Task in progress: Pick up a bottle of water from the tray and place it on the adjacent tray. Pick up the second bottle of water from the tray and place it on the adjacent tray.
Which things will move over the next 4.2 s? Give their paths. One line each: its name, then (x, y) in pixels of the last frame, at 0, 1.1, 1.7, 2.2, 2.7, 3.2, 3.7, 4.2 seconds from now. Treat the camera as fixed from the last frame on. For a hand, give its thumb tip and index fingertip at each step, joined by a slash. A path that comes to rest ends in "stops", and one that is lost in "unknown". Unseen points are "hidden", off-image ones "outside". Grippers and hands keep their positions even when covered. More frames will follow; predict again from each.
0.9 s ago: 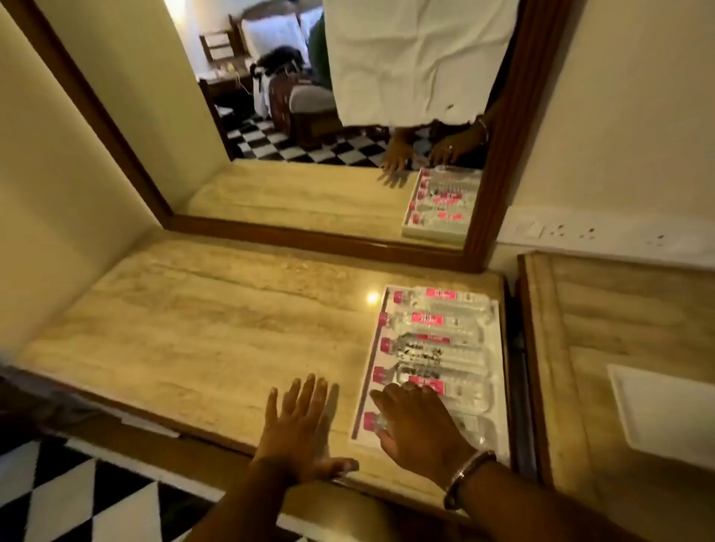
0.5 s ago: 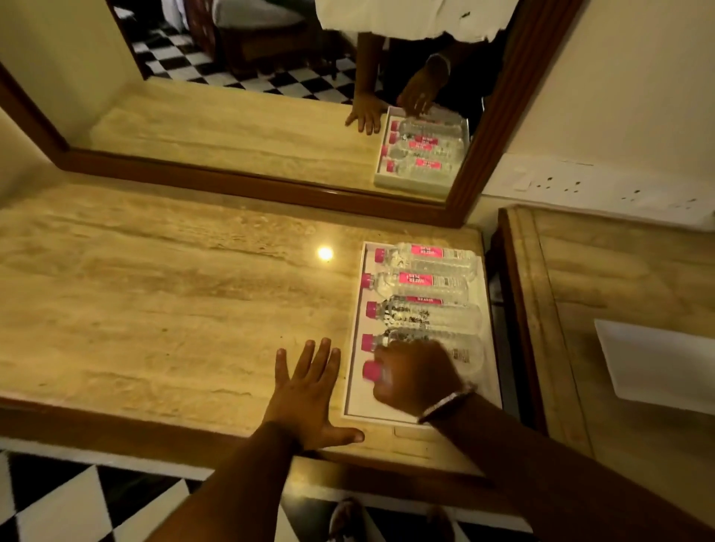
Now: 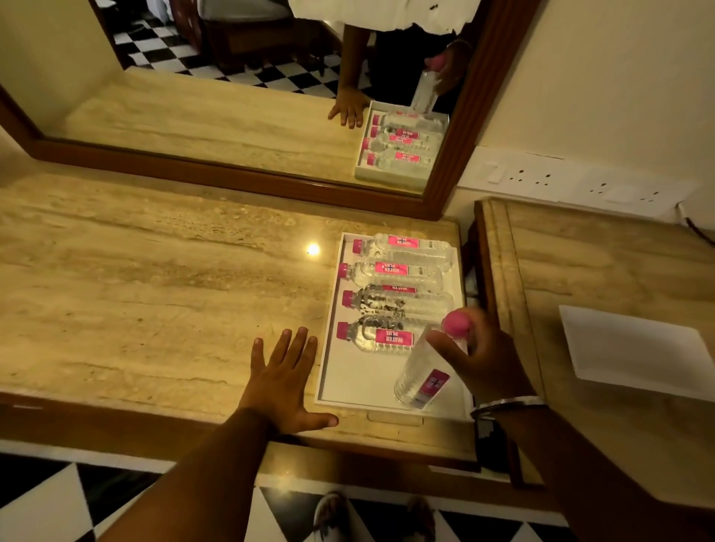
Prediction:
clear water bottle with pink cap: (430, 363) (693, 330) (659, 327) (655, 332) stops
clear water bottle with pink cap: (393, 335) (393, 335) (393, 335) (393, 335) (393, 335) (392, 332) (433, 342) (498, 363)
left hand: (338, 420)/(310, 339) (635, 445)/(563, 357) (633, 443)/(563, 363) (512, 430)/(461, 349) (326, 422)/(296, 335) (323, 421)/(301, 336) (324, 419)/(303, 334) (350, 417)/(309, 317)
right hand: (429, 337)/(447, 321) outside outside (675, 433)/(652, 387) (363, 365)/(354, 315) (354, 337)/(357, 325) (436, 326)/(458, 308) (519, 350)/(548, 333)

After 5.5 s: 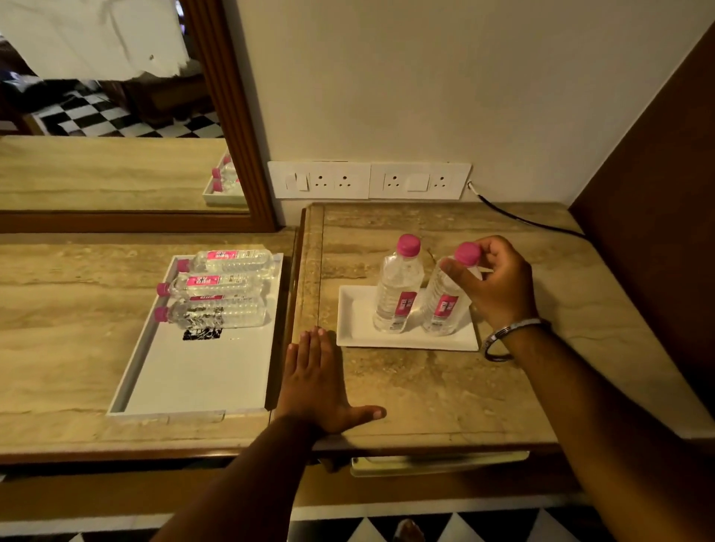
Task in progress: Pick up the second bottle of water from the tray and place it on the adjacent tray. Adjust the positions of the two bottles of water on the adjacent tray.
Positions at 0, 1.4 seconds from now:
clear water bottle with pink cap: (399, 287) (380, 295)
left hand: (386, 407)/(324, 326) (408, 328)/(380, 306)
right hand: (442, 262)/(465, 250) (416, 323)/(454, 297)

